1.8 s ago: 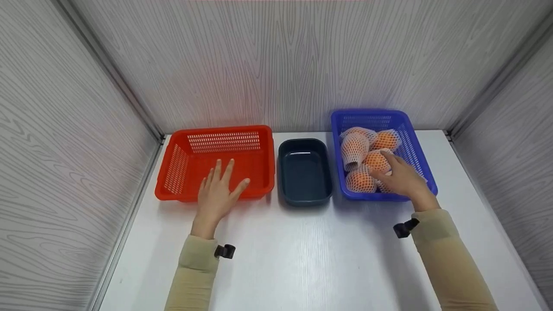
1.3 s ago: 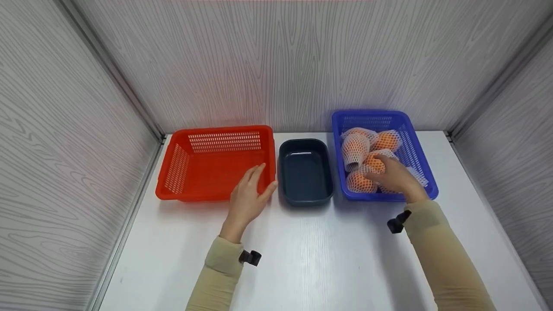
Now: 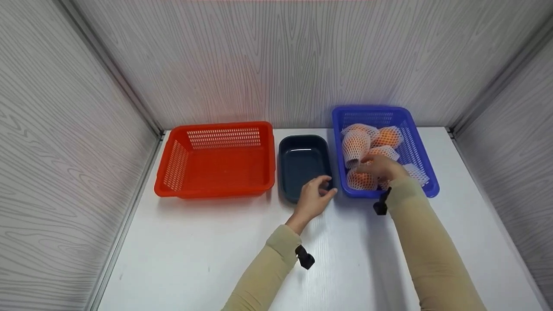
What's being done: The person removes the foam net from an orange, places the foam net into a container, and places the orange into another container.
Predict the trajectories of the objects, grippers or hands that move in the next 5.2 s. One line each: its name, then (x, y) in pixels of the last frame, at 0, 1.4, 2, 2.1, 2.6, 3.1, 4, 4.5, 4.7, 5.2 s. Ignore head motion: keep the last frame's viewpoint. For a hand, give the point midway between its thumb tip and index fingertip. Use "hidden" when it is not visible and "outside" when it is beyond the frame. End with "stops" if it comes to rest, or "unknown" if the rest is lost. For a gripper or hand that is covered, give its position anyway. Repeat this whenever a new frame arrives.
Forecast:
orange: (361, 178) (365, 176) (371, 173) (372, 172) (365, 177) (347, 189) (309, 217) (302, 226) (300, 230) (300, 235)
white foam net: (361, 177) (363, 176) (370, 173) (371, 172) (364, 178) (346, 189) (308, 217) (301, 224) (300, 227) (300, 231)
left hand: (330, 179) (341, 189) (341, 189) (342, 189) (331, 189) (310, 190) (290, 207) (294, 213) (293, 214) (294, 222)
right hand: (353, 163) (357, 168) (364, 164) (365, 163) (359, 169) (343, 183) (308, 215) (301, 226) (301, 230) (306, 216)

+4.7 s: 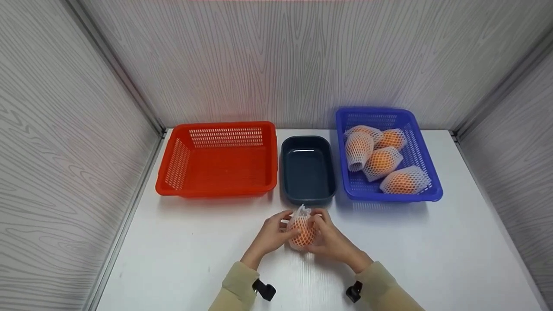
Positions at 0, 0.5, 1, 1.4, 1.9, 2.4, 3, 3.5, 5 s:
right hand: (302, 232) (308, 217) (304, 223) (305, 223) (305, 218) (306, 222) (305, 220) (308, 221) (309, 217)

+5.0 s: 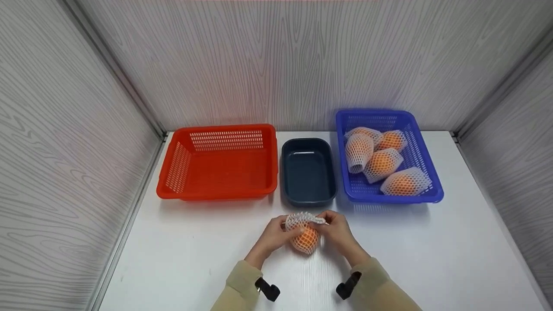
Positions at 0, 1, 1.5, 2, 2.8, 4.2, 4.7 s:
left hand: (298, 219) (296, 214) (296, 220) (293, 213) (290, 215) stops

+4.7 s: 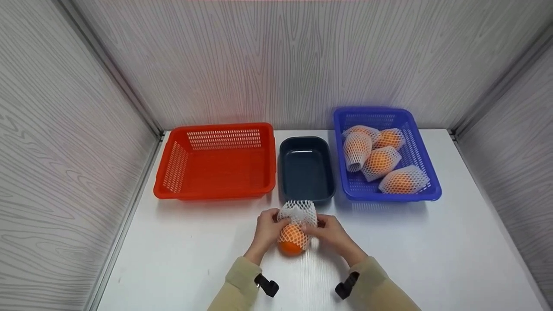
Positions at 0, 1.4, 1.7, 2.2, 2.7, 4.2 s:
orange: (293, 240) (291, 242) (290, 242) (290, 241) (290, 241) (279, 226)
white foam net: (297, 222) (299, 206) (304, 185) (302, 175) (302, 177) (307, 180)
left hand: (285, 213) (288, 225) (288, 232) (289, 233) (289, 234) (278, 218)
right hand: (300, 220) (303, 203) (307, 183) (307, 170) (308, 168) (295, 180)

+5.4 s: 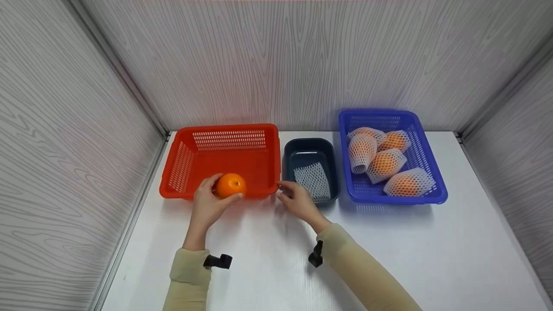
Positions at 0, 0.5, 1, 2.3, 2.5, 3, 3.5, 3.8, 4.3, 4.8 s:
orange: (231, 187) (214, 169) (204, 161) (196, 181) (198, 180) (198, 172) (201, 163) stops
left hand: (229, 179) (213, 161) (202, 153) (194, 174) (194, 172) (193, 166) (199, 164) (199, 158) (207, 147) (238, 159)
right hand: (274, 184) (273, 181) (273, 178) (274, 182) (274, 183) (273, 182) (273, 182) (274, 182) (292, 180) (331, 164)

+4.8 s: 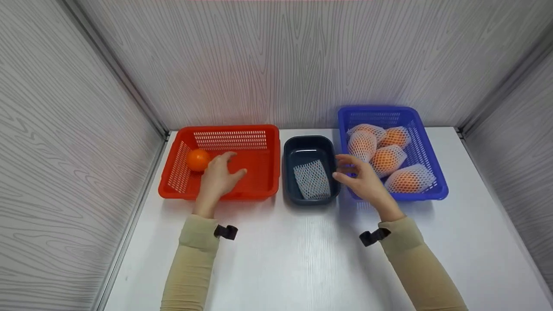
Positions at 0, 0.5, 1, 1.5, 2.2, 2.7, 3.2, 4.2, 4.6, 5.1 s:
orange in foam net: (410, 180) (410, 180) (410, 180) (410, 180) (410, 180) (405, 180) (405, 179) (408, 168) (395, 166) (367, 177)
left hand: (237, 158) (265, 169) (296, 179) (331, 194) (350, 201) (349, 201) (348, 202) (348, 202) (345, 202) (324, 200)
right hand: (331, 161) (362, 147) (377, 143) (384, 146) (390, 162) (387, 172) (386, 175) (390, 154) (382, 153) (355, 166)

